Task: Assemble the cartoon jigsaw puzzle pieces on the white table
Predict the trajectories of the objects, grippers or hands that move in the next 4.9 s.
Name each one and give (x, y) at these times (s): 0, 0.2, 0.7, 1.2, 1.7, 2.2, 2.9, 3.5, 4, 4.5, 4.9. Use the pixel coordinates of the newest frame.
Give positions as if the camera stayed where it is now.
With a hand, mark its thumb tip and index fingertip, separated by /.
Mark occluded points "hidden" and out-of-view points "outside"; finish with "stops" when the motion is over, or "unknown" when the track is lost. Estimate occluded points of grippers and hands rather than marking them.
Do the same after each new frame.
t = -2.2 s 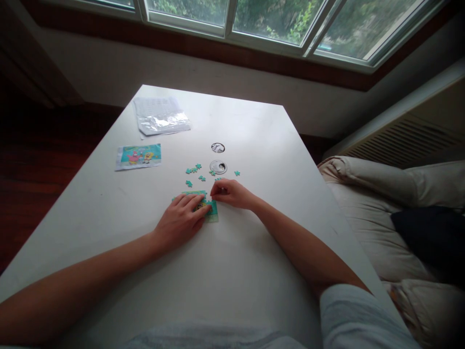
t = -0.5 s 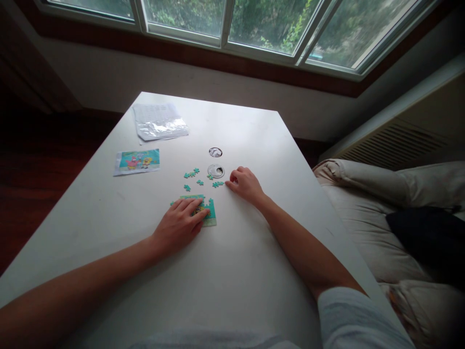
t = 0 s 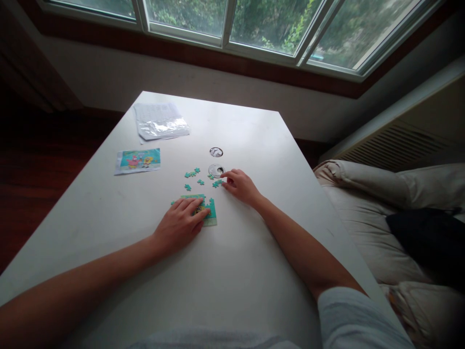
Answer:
teal jigsaw piece: (222, 180) (222, 181) (223, 184) (221, 184) (222, 185) (222, 186) (224, 187) (213, 193) stops
right hand: (224, 183)/(221, 179) (224, 185)/(221, 180) (228, 184)/(223, 183) (225, 188)/(222, 185) (226, 188)/(223, 185) (226, 188)/(225, 186) (226, 189)/(227, 186) (215, 196)/(213, 194) stops

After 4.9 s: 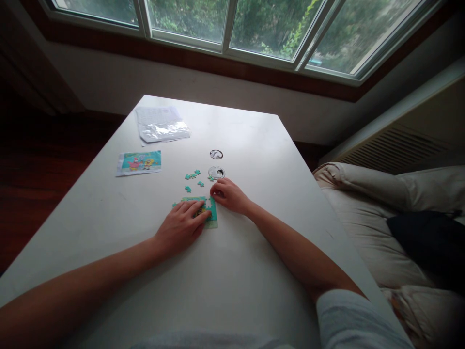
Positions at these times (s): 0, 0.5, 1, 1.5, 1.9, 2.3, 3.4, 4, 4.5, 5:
teal jigsaw piece: (213, 196) (214, 195) (214, 196) (211, 197) (211, 197) (212, 197) (228, 178) (222, 177) (219, 184) (219, 184)
left hand: (202, 223)/(210, 214) (202, 222)/(211, 214) (202, 222)/(210, 214) (202, 222)/(210, 214) (202, 222)/(210, 214) (201, 222)/(210, 214) (201, 221)/(210, 214) (205, 212)/(212, 208) (202, 211)/(209, 206) (198, 214)/(206, 207)
right hand: (215, 195)/(213, 196) (216, 195)/(214, 195) (214, 197)/(213, 197) (213, 201)/(210, 197) (213, 201)/(210, 197) (214, 199)/(210, 197) (230, 181)/(226, 178) stops

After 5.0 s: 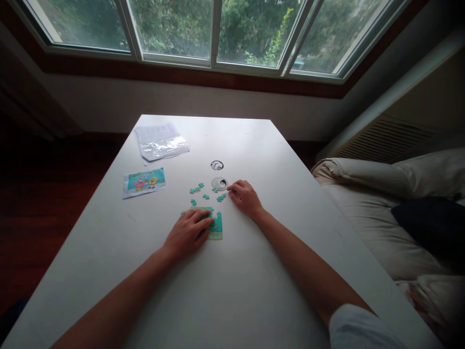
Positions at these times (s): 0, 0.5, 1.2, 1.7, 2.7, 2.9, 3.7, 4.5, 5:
teal jigsaw piece: (193, 191) (193, 191) (193, 191) (193, 191) (208, 198) (210, 198) (210, 203) (209, 207) (210, 209)
partly assembled cartoon puzzle: (207, 224) (206, 225) (200, 224) stops
left hand: (208, 230)/(215, 222) (209, 227)/(214, 223) (202, 224)/(207, 219) (198, 220)/(201, 217) (198, 221)/(202, 218) (199, 221)/(203, 218) (204, 230)/(209, 221) stops
right hand: (231, 192)/(227, 192) (231, 193)/(227, 193) (228, 193)/(225, 194) (195, 193)/(188, 190) (207, 195)/(205, 194) (210, 199)/(207, 194) (211, 203)/(211, 201) (209, 207)/(208, 208) (211, 205)/(210, 207)

